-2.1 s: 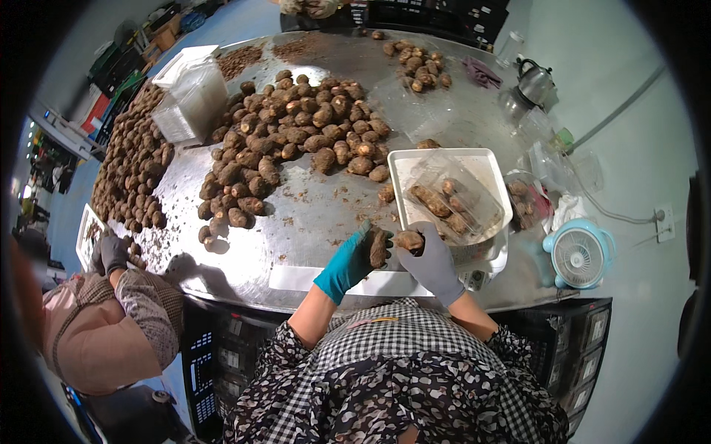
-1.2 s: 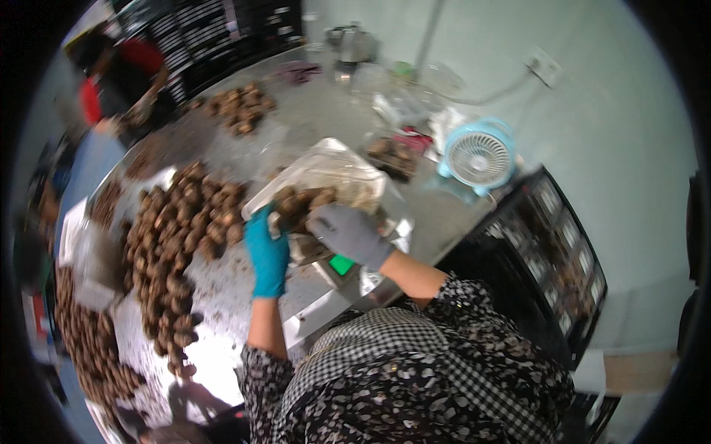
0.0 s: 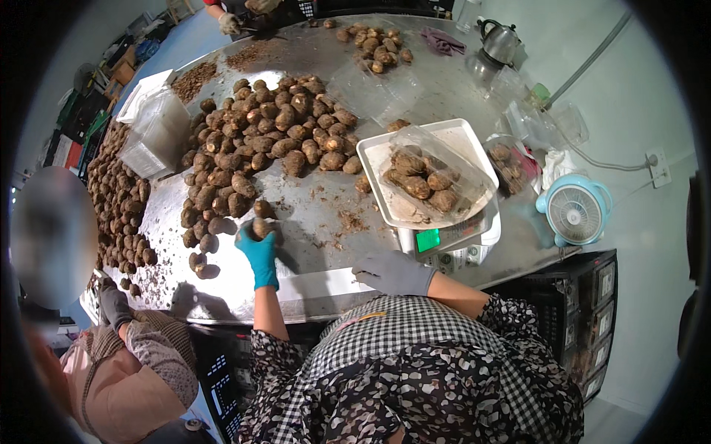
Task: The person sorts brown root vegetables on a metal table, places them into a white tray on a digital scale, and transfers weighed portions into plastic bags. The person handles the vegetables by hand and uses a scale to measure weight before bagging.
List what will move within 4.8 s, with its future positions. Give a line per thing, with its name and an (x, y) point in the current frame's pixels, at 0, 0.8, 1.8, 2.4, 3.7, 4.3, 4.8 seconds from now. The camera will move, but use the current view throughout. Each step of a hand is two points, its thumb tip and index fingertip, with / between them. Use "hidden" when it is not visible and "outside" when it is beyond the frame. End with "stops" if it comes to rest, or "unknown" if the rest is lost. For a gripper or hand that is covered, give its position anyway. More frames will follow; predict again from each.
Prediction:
round brown taro root: (260, 229) (347, 252) (357, 246) (353, 243) (331, 223) (332, 229) (349, 232)
oblong taro root with pale tip: (263, 209) (382, 232) (395, 234) (447, 179) (430, 198) stops
left hand: (273, 232)/(256, 219) (343, 268)/(349, 232) (339, 244)/(356, 222) (336, 242)/(351, 222) (335, 220)/(333, 210) (295, 182)/(284, 166) (351, 246)/(343, 214)
right hand: (361, 277)/(359, 272) (381, 257)/(384, 222) (394, 249)/(394, 220) (453, 192)/(455, 182) (383, 259)/(386, 261) (376, 263)/(376, 261) (369, 247)/(373, 243)

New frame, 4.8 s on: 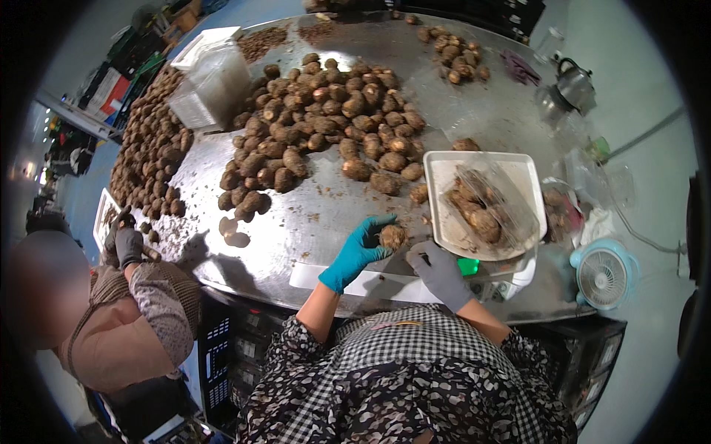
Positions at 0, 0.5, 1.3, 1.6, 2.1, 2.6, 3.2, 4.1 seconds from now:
round brown taro root: (392, 236) (390, 237) (461, 176) hidden hidden hidden hidden hidden
stubby brown taro root: hidden hidden (482, 167) (497, 168) (598, 221) (558, 199) stops
small tapered taro root: hidden hidden hidden hidden (326, 193) (347, 203) stops
left hand: (393, 252)/(392, 217) (392, 244)/(397, 223) (466, 192)/(476, 161) (479, 183)/(482, 155) (332, 194)/(320, 185) (469, 229)/(492, 214) (458, 205)/(477, 198) (451, 187)/(462, 183)
right hand: (409, 256)/(413, 252) (474, 238)/(478, 226) (482, 180)/(492, 164) (499, 184)/(512, 164) (597, 226)/(599, 218) (512, 245)/(511, 244) (502, 233)/(502, 232) (511, 234)/(512, 232)

